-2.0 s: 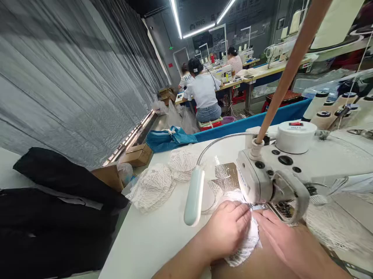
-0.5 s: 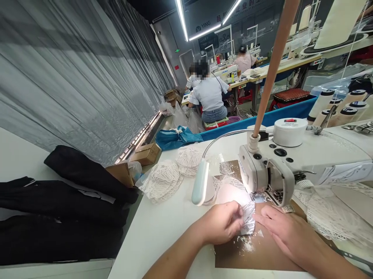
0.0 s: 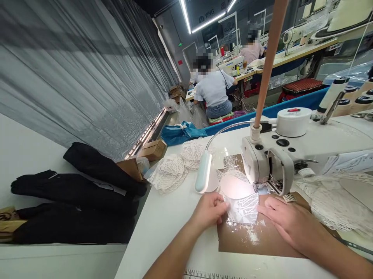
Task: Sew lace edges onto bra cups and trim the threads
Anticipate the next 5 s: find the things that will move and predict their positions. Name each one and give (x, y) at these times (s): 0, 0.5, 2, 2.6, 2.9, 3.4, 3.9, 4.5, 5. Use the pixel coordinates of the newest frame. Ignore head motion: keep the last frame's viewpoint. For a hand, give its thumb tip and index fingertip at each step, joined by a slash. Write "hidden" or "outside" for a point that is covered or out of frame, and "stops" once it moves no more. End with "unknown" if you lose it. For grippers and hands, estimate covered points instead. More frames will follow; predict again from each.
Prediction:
lace-covered bra cup: (238, 198) (238, 199) (238, 193) (238, 191) (238, 192) (238, 192) (239, 192) (235, 184) (231, 180)
right hand: (274, 213)/(258, 214) (275, 214)/(261, 217) (283, 209)/(259, 196) (284, 221)/(265, 219) (286, 224)/(269, 222) (281, 217)/(260, 210) (285, 226)/(263, 219) (282, 208)/(258, 196) (282, 210)/(258, 198)

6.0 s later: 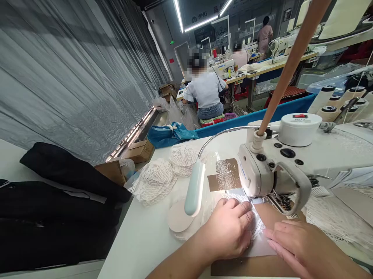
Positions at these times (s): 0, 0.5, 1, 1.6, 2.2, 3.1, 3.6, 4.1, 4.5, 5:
lace-covered bra cup: (245, 225) (242, 219) (233, 206) (228, 195) (225, 209) (247, 266) (242, 276) outside outside outside
black thread snips: hidden hidden hidden hidden hidden hidden (264, 242) (258, 238) (259, 250) (259, 239)
left hand: (251, 233)/(254, 218) (250, 229)/(255, 215) (245, 220)/(250, 207) (234, 208)/(242, 198) (235, 221)/(241, 221) (250, 239)/(242, 218) (250, 243)/(244, 235) (253, 247)/(253, 239) (258, 256)/(253, 251) (258, 254)/(258, 248)
right hand: (274, 237)/(269, 243) (273, 235)/(262, 234) (273, 228)/(256, 222) (272, 222)/(251, 210) (317, 254)/(299, 241) unknown

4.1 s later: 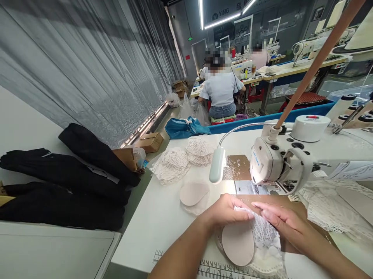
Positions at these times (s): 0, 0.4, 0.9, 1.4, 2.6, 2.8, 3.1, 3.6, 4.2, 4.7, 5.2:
lace-covered bra cup: (247, 243) (247, 246) (249, 248) (246, 237) (248, 248) (255, 249) (261, 253) (265, 262) (266, 260) (268, 253) (274, 251)
lace-covered bra cup: (194, 195) (194, 195) (194, 195) (194, 195) (194, 195) (194, 195) (194, 195) (194, 195) (194, 195) (194, 195) (217, 214)
black thread snips: (262, 211) (263, 218) (262, 213) (267, 220) (261, 221) (268, 218) (267, 219) (270, 226) (268, 227) (273, 212) (265, 209)
left hand: (257, 219)/(256, 217) (260, 226)/(255, 226) (261, 224)/(260, 224) (250, 223)/(244, 217) (259, 229)/(256, 224) (243, 234)/(247, 218) (241, 218)/(249, 208) (259, 230)/(255, 231) (262, 233)/(258, 237) (253, 229)/(241, 235) (222, 193)/(221, 193)
right hand: (262, 212)/(251, 206) (257, 219)/(252, 220) (255, 215)/(250, 207) (256, 221)/(265, 231) (254, 220)/(248, 206) (259, 222)/(263, 229) (255, 222)/(262, 229) (259, 226)/(263, 234) (261, 230)/(256, 232) (266, 213)/(261, 209) unknown

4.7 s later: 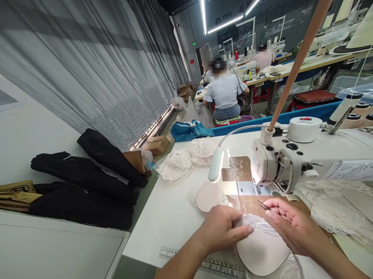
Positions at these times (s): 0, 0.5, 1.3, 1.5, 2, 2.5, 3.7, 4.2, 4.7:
lace-covered bra cup: (262, 247) (268, 245) (277, 243) stops
lace-covered bra cup: (209, 197) (218, 212) (236, 232) (236, 231) (232, 225) (233, 229) (234, 233) (234, 235) (230, 222)
black thread snips: (273, 212) (265, 209) (255, 204) (256, 207) (254, 204) (253, 210) (249, 203) (249, 213) (252, 212)
left hand: (252, 226)/(241, 233) (224, 193)/(223, 193) (238, 216)/(236, 209) (242, 216)/(238, 207) (242, 208)/(242, 209) (245, 215)/(243, 217) (245, 218)/(238, 220) (247, 222)/(228, 218) (233, 204)/(231, 203)

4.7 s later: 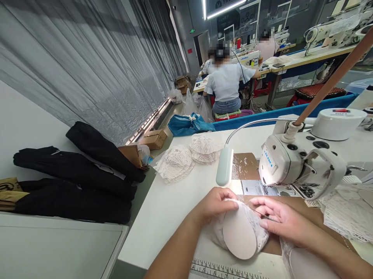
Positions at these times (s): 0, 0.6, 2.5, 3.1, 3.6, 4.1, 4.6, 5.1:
lace-covered bra cup: (306, 263) (306, 263) (233, 224) (203, 145) stops
lace-covered bra cup: (241, 231) (243, 239) (192, 232) (169, 164) (175, 161) stops
black thread snips: (262, 216) (265, 214) (234, 212) (217, 168) (300, 210) outside outside outside
left hand: (240, 207)/(237, 205) (260, 230)/(256, 215) (185, 218)/(189, 207) (182, 172)/(179, 155) outside/(348, 268) outside outside outside

